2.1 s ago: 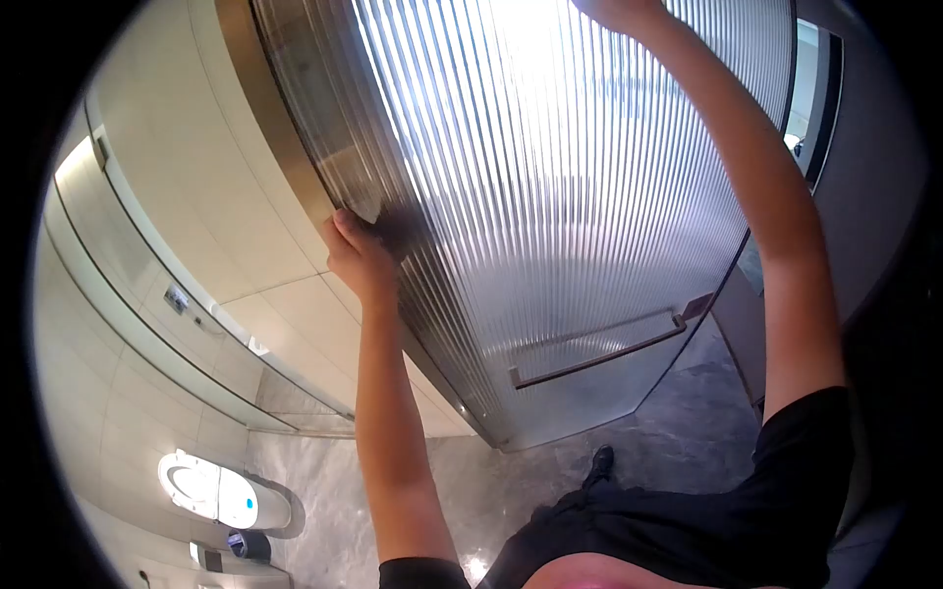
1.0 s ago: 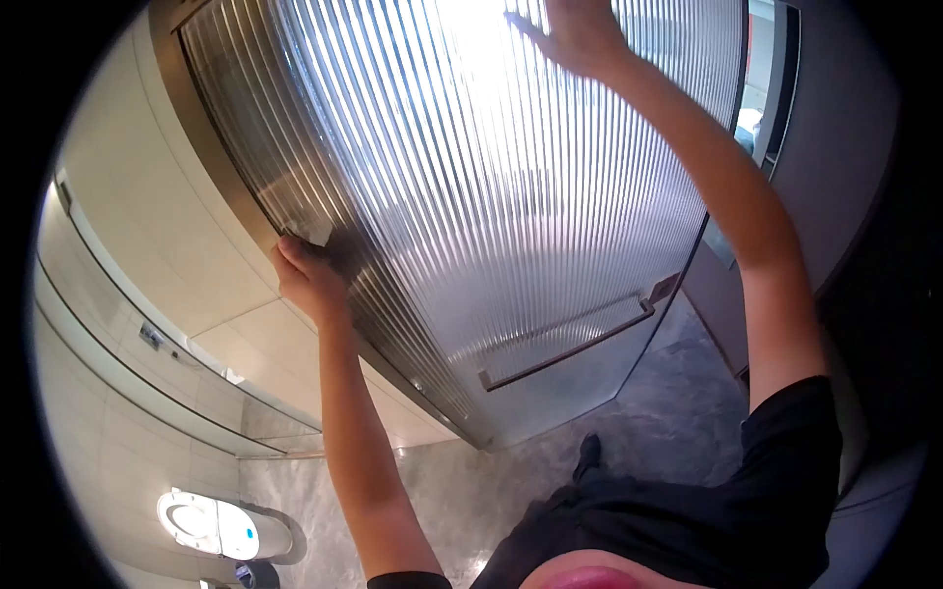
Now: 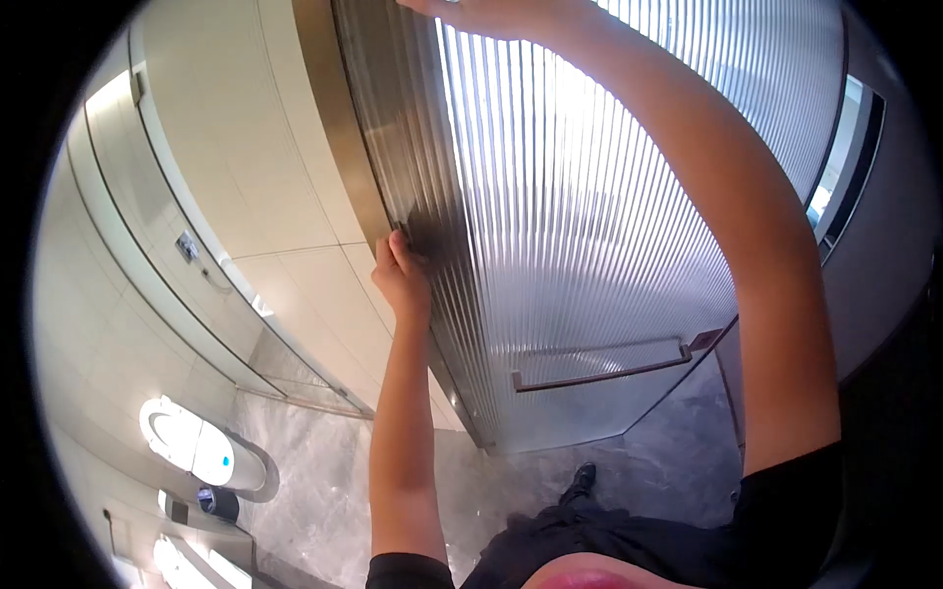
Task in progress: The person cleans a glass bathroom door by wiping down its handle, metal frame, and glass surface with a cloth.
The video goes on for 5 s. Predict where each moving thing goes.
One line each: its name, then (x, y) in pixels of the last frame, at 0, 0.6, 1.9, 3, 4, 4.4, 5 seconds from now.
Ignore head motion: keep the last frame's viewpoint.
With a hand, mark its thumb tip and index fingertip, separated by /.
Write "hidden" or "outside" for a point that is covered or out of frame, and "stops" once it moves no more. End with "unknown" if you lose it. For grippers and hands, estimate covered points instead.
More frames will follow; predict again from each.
left hand: (393, 231)/(407, 243) (406, 271)/(419, 282) (406, 273)/(416, 285) (406, 273)/(416, 287) (405, 271)/(411, 282) stops
right hand: outside (382, 19)/outside outside (342, 20)/outside (310, 110)/(321, 84) (338, 128)/(337, 110) (366, 202)/(370, 197)

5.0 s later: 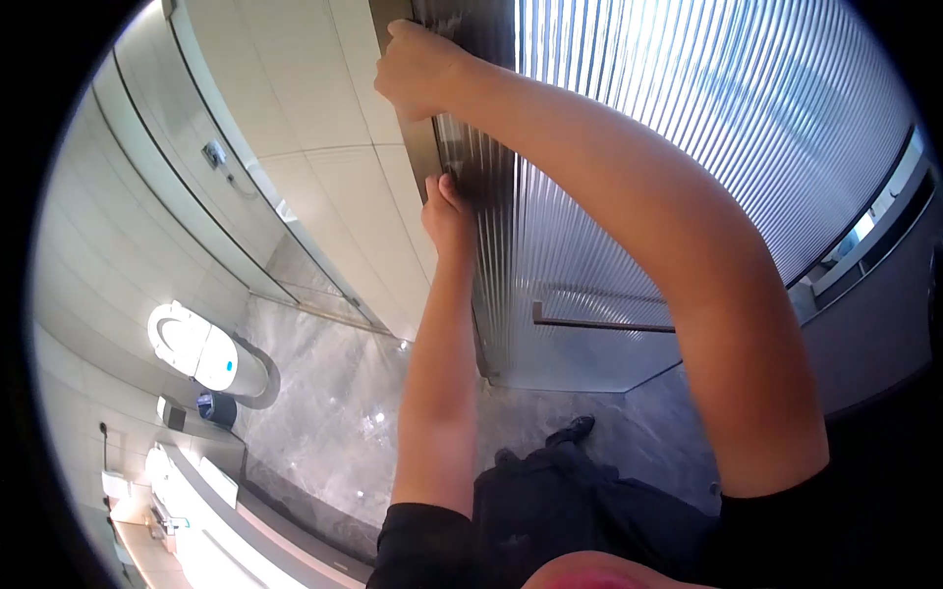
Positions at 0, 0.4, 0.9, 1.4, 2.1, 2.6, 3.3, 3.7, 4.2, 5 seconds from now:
left hand: (443, 175)/(449, 187) (442, 174)/(449, 184) (437, 212)/(404, 197) (670, 485)/(735, 408) (568, 543)/(584, 588) (575, 365)/(571, 310) (697, 508)/(720, 438) outside/(746, 536) (623, 520)/(646, 490) (527, 410)/(505, 358)
right hand: (414, 96)/(418, 91) (425, 126)/(434, 126) (426, 160)/(431, 156) (433, 188)/(438, 186) (439, 208)/(443, 206) (434, 217)/(438, 214) (438, 225)/(443, 226) (436, 226)/(439, 225) (434, 231)/(437, 226) (464, 239)/(469, 236)

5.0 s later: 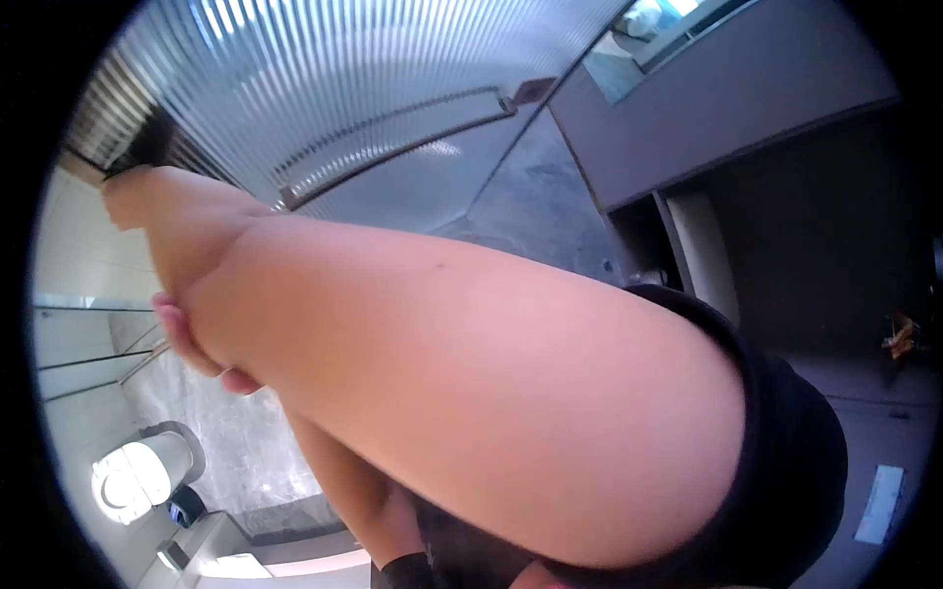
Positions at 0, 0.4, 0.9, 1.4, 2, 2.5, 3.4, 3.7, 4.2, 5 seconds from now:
left hand: (250, 365)/(193, 319) (239, 360)/(188, 316) (236, 358)/(186, 317) (241, 348)/(184, 315) (264, 259)/(214, 294) (260, 302)/(233, 263) (270, 255)/(223, 268) (278, 253)/(218, 285) (267, 249)/(214, 264) (267, 264)/(220, 255)
right hand: (168, 192)/(171, 185) (182, 198)/(186, 191) (173, 205)/(176, 198) (166, 226)/(169, 219) (186, 232)/(188, 225) (203, 235)/(204, 229) (215, 240)/(218, 232) (217, 243)/(220, 234) (226, 248)/(230, 238) (234, 261)/(236, 250)

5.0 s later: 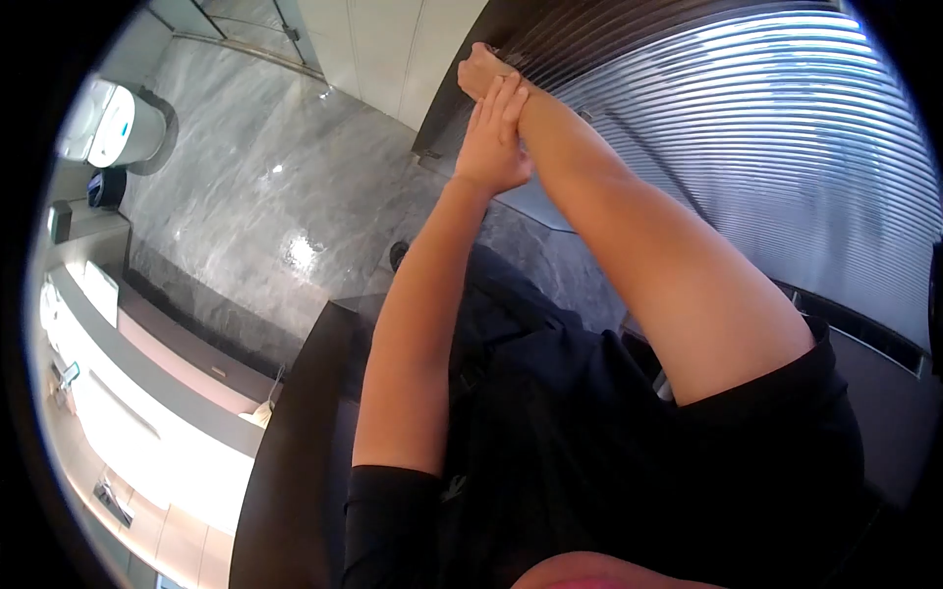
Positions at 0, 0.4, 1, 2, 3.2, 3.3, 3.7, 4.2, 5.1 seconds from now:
small grey cleaning cloth: hidden hidden hidden (649, 205) (624, 244) (632, 249) (619, 247) (577, 251) (674, 264)
left hand: (526, 141)/(529, 88) (523, 147)/(530, 93) (509, 208)/(548, 212) (657, 195)/(642, 193) (644, 231)/(636, 219) (659, 237)/(650, 229) (635, 229)/(649, 211) (615, 192)/(649, 199) (733, 195)/(751, 206)
right hand: (462, 80)/(475, 76) (455, 89)/(465, 84) (537, 329)/(531, 342) (660, 199)/(651, 188) (626, 237)/(618, 221) (629, 242)/(620, 227) (627, 238)/(614, 239) (584, 253)/(582, 249) (697, 280)/(686, 272)

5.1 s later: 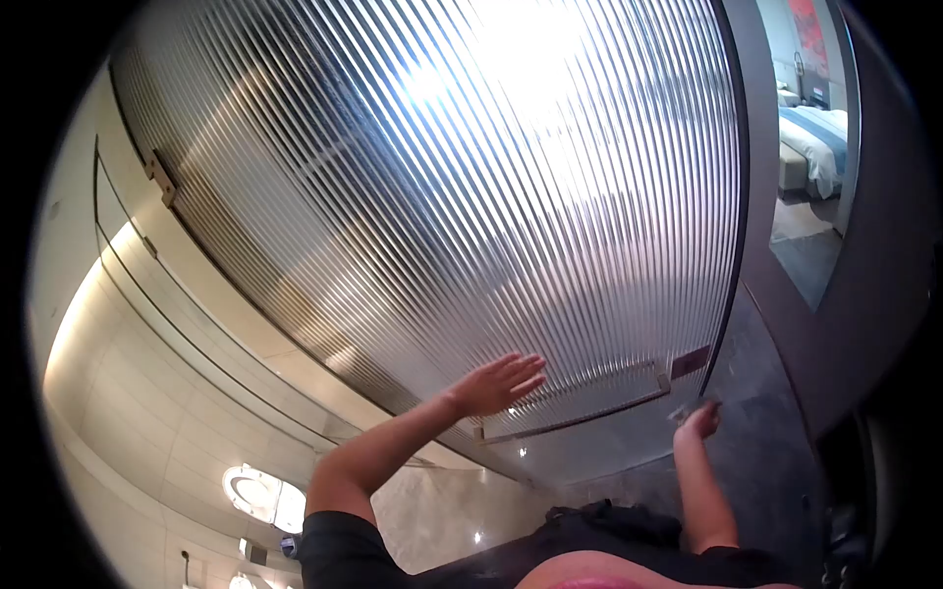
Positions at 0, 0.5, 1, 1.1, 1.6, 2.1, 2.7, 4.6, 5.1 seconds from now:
small grey cleaning cloth: (684, 414) (658, 359) (626, 334) (622, 319) (556, 206) (363, 132) (230, 175) hidden hidden
left hand: (519, 391)/(544, 373) (533, 387)/(559, 369) (544, 399)/(575, 382) (551, 402)/(583, 386) (538, 412)/(565, 392) (501, 416)/(502, 382) (442, 411)/(443, 380) unknown
right hand: (715, 397)/(707, 401) (670, 361)/(675, 360) (633, 328)/(637, 324) (624, 321)/(633, 305) (554, 279)/(571, 206) (382, 207)/(360, 138) (236, 268)/(240, 193) unknown

